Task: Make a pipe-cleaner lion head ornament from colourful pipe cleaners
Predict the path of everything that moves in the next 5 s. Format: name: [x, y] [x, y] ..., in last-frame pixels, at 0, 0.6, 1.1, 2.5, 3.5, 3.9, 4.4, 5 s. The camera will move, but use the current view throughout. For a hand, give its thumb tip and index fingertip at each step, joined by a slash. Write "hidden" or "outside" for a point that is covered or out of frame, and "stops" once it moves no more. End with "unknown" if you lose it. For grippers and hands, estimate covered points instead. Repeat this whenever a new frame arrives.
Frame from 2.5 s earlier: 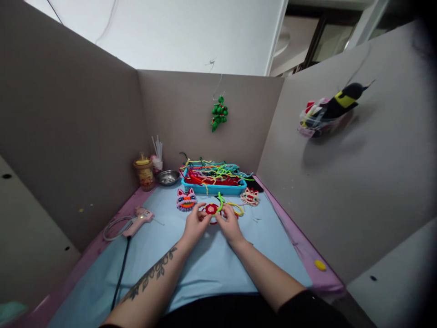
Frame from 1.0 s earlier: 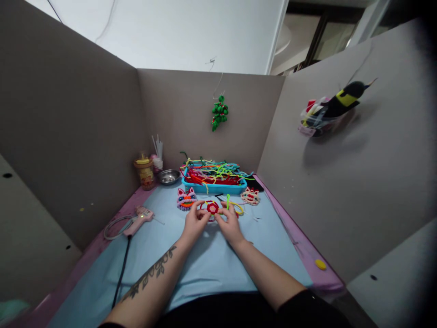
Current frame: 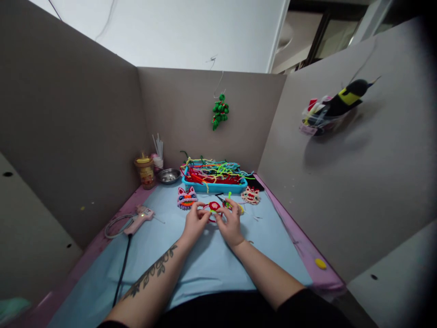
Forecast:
right hand: [218, 214]/[217, 211] [217, 213]/[213, 212] [223, 210]/[225, 207] [216, 213]/[215, 208] [216, 213]/[216, 212] stops

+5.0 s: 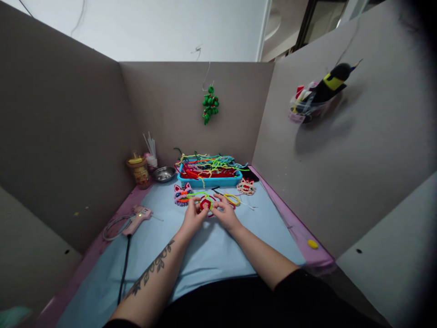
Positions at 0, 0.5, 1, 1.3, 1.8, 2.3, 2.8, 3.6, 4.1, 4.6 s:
right hand: [212, 209]/[211, 210] [210, 207]/[210, 209] [210, 208]/[210, 210] [211, 209]/[210, 211] [211, 208]/[210, 211] [211, 208]/[209, 211] [212, 206]/[212, 210] [215, 206]/[214, 206] [223, 199]/[221, 200] [214, 208]/[212, 208]

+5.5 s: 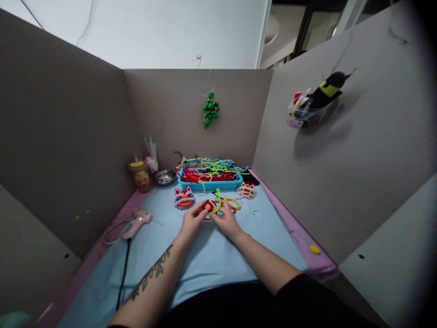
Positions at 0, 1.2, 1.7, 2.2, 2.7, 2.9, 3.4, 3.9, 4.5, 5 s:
red and white pipe-cleaner lion head frame with a green strand: [211, 209] [210, 214] [215, 218] [205, 210] [209, 213] [210, 212] [210, 211] [204, 204] [211, 212] [211, 211]
left hand: [209, 210]/[208, 201] [210, 211]/[206, 204] [213, 215]/[211, 207] [206, 209]/[199, 203] [210, 212]/[204, 204] [211, 212]/[205, 203] [212, 212]/[205, 203] [203, 205]/[197, 201] [212, 213]/[206, 206] [209, 211]/[204, 204]
right hand: [211, 213]/[210, 212] [226, 202]/[226, 196] [220, 207]/[220, 208] [230, 198]/[230, 199] [221, 203]/[224, 204] [219, 207]/[222, 207] [215, 210]/[215, 211] [218, 210]/[216, 205] [222, 204]/[221, 200] [218, 207]/[219, 207]

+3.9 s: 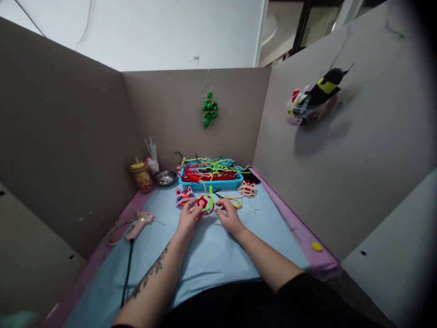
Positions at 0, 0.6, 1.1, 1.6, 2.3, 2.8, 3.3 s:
red and white pipe-cleaner lion head frame with a green strand: [205, 204] [212, 212] [211, 211] [207, 207] [206, 216] [205, 220] [205, 220]
left hand: [204, 205]/[198, 201] [212, 212]/[206, 206] [210, 210]/[205, 204] [206, 207]/[200, 201] [193, 205]/[189, 202] [174, 194]/[170, 187] unknown
right hand: [218, 209]/[217, 204] [223, 203]/[221, 200] [219, 207]/[220, 206] [213, 212]/[212, 209] [217, 216]/[215, 212] [187, 196]/[185, 198] [180, 192]/[183, 193]

